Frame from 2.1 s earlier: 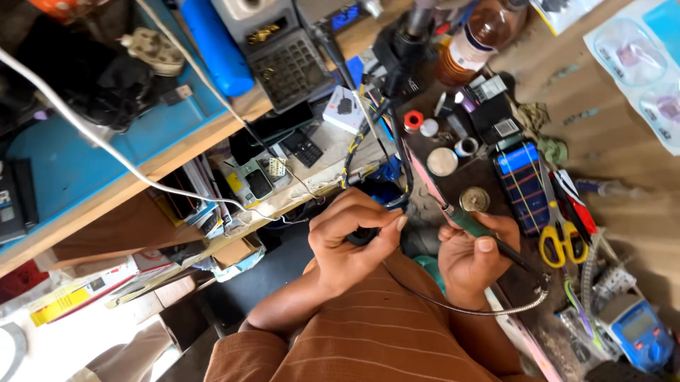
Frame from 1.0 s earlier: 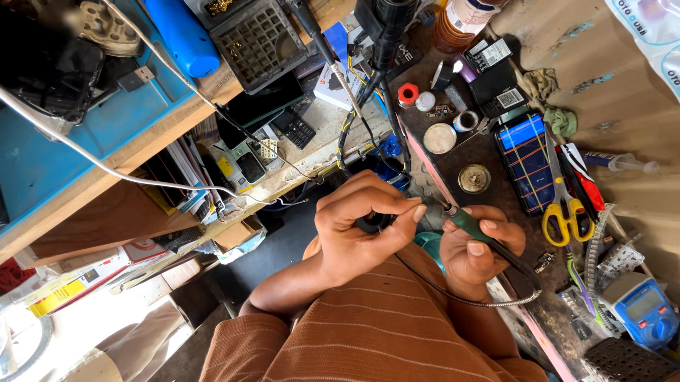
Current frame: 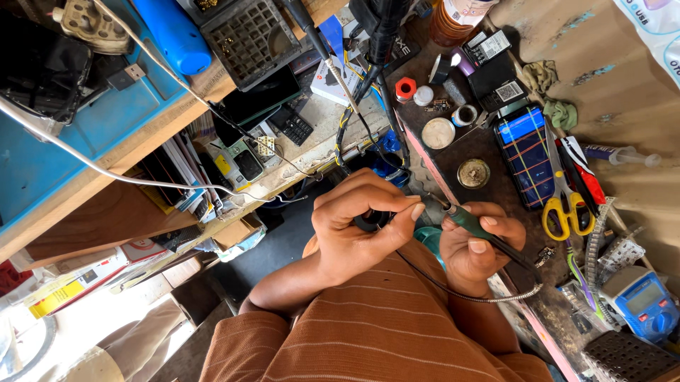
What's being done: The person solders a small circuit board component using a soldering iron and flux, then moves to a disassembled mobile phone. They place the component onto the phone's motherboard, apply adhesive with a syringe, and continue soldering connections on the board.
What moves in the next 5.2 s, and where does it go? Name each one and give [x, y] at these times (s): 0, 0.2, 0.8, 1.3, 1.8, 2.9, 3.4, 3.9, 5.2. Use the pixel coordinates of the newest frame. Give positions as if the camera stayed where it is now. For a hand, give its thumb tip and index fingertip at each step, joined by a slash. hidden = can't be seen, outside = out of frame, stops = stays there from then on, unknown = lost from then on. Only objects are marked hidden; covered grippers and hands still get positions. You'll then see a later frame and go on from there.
green-handled soldering iron: [474, 226] [474, 226] [475, 227] [476, 227] [476, 227] [475, 227] [475, 227] [475, 227] [525, 222]
left hand: [417, 209]/[410, 200] [418, 209]/[410, 202] [419, 208]/[410, 203] [419, 209]/[411, 202] [420, 208]/[411, 203] [418, 209]/[408, 203] [417, 209]/[408, 204] [420, 209]/[407, 204] [451, 240]/[459, 232]
right hand: [479, 240]/[492, 221] [480, 239]/[492, 220] [481, 240]/[494, 222] [481, 240]/[494, 222] [480, 239]/[493, 222] [480, 240]/[492, 221] [480, 240]/[493, 222] [481, 240]/[491, 221] [474, 249]/[508, 242]

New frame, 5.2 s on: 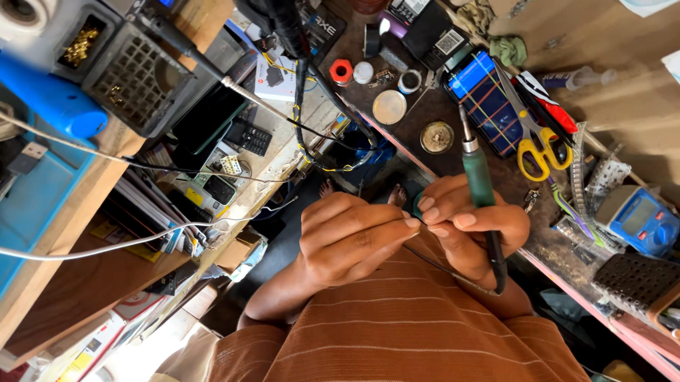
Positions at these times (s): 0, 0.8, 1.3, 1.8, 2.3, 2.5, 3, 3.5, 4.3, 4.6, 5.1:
green-handled soldering iron: [481, 189] [505, 203] [511, 195] [523, 196] [588, 169] [555, 152] [539, 142] [537, 144] [550, 158] [565, 174] [579, 169]
small red and black wire spool: hidden [392, 146] [440, 135] [460, 135] [468, 179] [431, 197] [395, 193] [400, 197] [392, 198] [400, 197] [406, 200]
left hand: [409, 228]/[410, 222] [409, 136]/[410, 129] [453, 125]/[450, 126] [475, 123]/[469, 127] [492, 169]/[488, 168] [454, 188]/[450, 187] [418, 183]/[412, 183] [424, 189]/[417, 189] [414, 190]/[408, 189] [424, 190]/[416, 189] [430, 192]/[424, 191]
right hand: [439, 229]/[468, 215] [482, 201]/[487, 198] [494, 195]/[497, 192] [503, 201]/[512, 198] [559, 181]/[566, 172] [536, 174]/[540, 161] [525, 166]/[525, 152] [518, 174]/[520, 153] [519, 176]/[528, 161] [529, 184]/[536, 176] [541, 174]/[549, 168]

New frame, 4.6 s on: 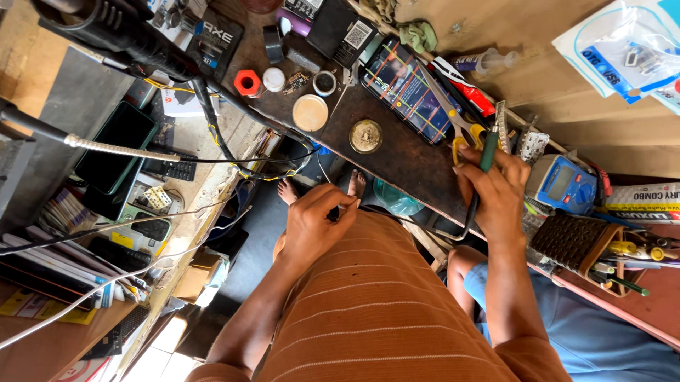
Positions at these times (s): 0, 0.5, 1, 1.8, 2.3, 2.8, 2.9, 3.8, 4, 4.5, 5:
green-handled soldering iron: [487, 159] [498, 153] [514, 209] [494, 209] [480, 197] [482, 197] [481, 196] [483, 209] [477, 220] [472, 223] [467, 222]
small red and black wire spool: [333, 213] [339, 215] [391, 216] [396, 212] hidden hidden hidden hidden hidden hidden hidden
left hand: [355, 201]/[347, 203] [362, 202]/[356, 203] [415, 205]/[412, 203] [418, 204]/[416, 202] [428, 195]/[427, 191] [417, 191]/[413, 188] [419, 187]/[416, 185] [432, 184]/[437, 174] [433, 185]/[440, 176] [431, 180]/[437, 170] [432, 180]/[437, 169]
right hand: [457, 173]/[461, 166] [466, 161]/[471, 156] [479, 206]/[489, 208] [457, 206]/[470, 206] [443, 195]/[458, 194] [446, 194]/[459, 193] [446, 193]/[459, 192] [479, 235]/[475, 204] [471, 222]/[476, 209] [463, 228]/[473, 215] [455, 219]/[463, 210]

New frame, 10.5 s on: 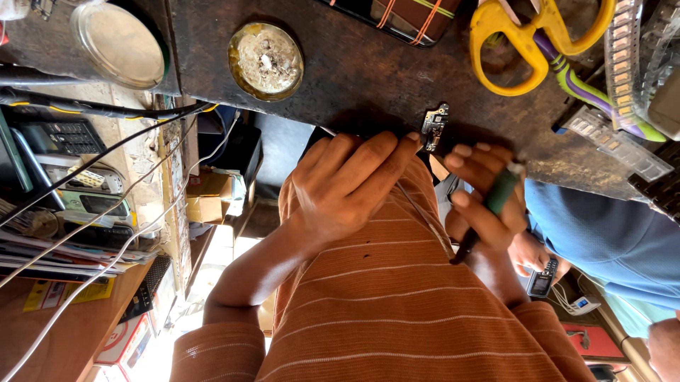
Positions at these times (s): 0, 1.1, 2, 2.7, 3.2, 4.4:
green-handled soldering iron: [493, 204] [468, 178] [479, 177] [485, 193] outside hidden
small red and black wire spool: hidden hidden [357, 147] [363, 126] stops
left hand: [411, 150]/[415, 136] [406, 159]/[415, 145] [375, 137]/[374, 124] [366, 181]/[350, 171] [336, 376]/[352, 337] [149, 332]/[148, 321]
right hand: [457, 195]/[457, 190] [431, 169]/[434, 173] [445, 168]/[447, 172] [449, 182]/[454, 187] outside unknown

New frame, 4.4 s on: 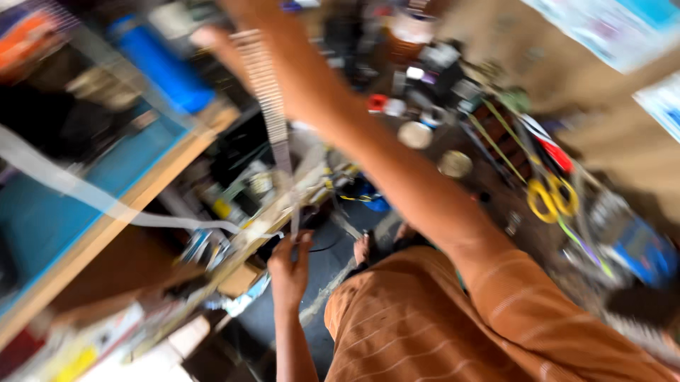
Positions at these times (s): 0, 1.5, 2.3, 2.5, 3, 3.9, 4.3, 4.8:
small red and black wire spool: [483, 197] hidden [443, 178] [446, 174] [429, 168] [429, 180] [430, 190] [447, 202]
yellow-handled scissors: [544, 180] [573, 245] [528, 273] [503, 255] [494, 240] [518, 261] [520, 261] [499, 244]
small circuit board: [513, 223] [513, 223] [513, 223] [513, 223] [507, 214] [536, 222] [540, 219] [565, 203]
left hand: [306, 236]/[307, 231] [501, 188]/[508, 166] [473, 158]/[482, 147] [480, 164]/[487, 147] [461, 161]/[464, 141] [461, 173]/[466, 157] [462, 175]/[470, 168] [478, 187]/[486, 175]

